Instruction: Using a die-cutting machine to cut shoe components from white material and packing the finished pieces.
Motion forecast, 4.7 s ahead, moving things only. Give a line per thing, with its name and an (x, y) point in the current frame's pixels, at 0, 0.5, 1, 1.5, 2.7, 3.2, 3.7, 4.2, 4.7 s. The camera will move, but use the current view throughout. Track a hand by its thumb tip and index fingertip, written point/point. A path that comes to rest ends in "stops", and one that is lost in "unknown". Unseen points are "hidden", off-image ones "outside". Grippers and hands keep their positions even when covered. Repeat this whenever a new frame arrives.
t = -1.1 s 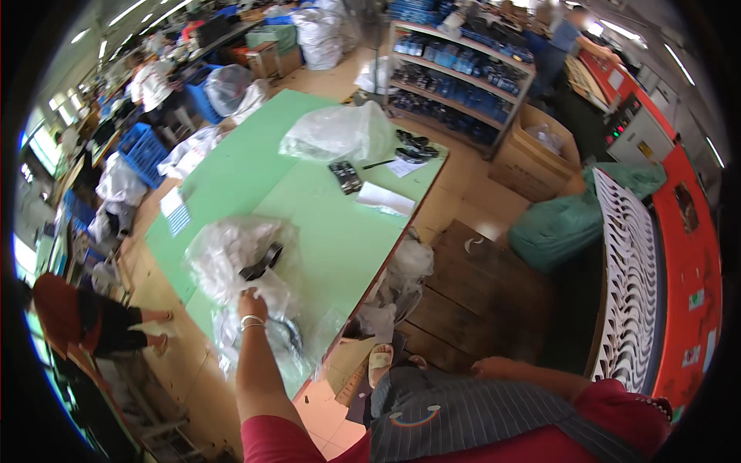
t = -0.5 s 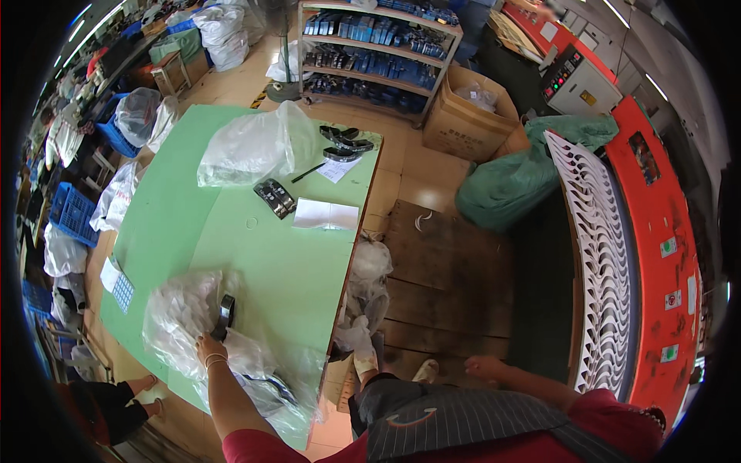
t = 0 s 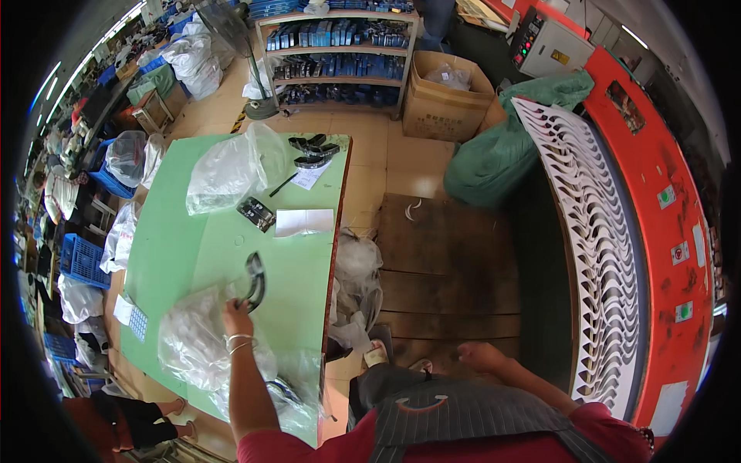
curved black metal cutting die: (256, 281) (494, 275) (580, 318) (613, 324) (612, 320) (616, 324) (602, 298) (630, 361) (634, 338)
white sheet of blue-bordered labels: (304, 221) (304, 221) (304, 221) (304, 221) (315, 190) (318, 185) (382, 181) hidden hidden
left hand: (247, 303)/(238, 301) (472, 306)/(487, 306) (462, 303)/(455, 295) (291, 232)/(286, 219) (339, 221)/(331, 205) (335, 224)/(330, 208) (463, 249)/(453, 270) unknown
right hand: (461, 359)/(461, 349) (523, 335)/(522, 299) (597, 307)/(603, 293) (622, 312)/(619, 312) (619, 316)/(614, 316) (618, 320)/(619, 326) (597, 302)/(593, 317) (630, 368)/(622, 369) (635, 337)/(629, 344)

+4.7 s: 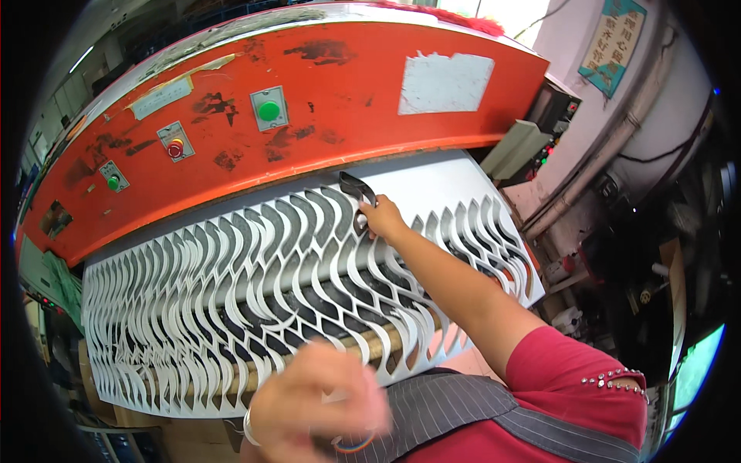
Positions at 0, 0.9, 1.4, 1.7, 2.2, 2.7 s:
curved black metal cutting die: (361, 197) (335, 197) (351, 182) (353, 182) (343, 205) (364, 200)
left hand: outside/(384, 409) (339, 228)/(317, 215) (364, 208)/(334, 200) (367, 209)/(334, 201) (352, 233)/(327, 224) (367, 246)/(352, 227)
right hand: (360, 204)/(371, 205) (542, 117)/(551, 112) (559, 100)/(569, 95) (563, 105)/(567, 95) (557, 109)/(558, 93) (391, 234)/(387, 201)

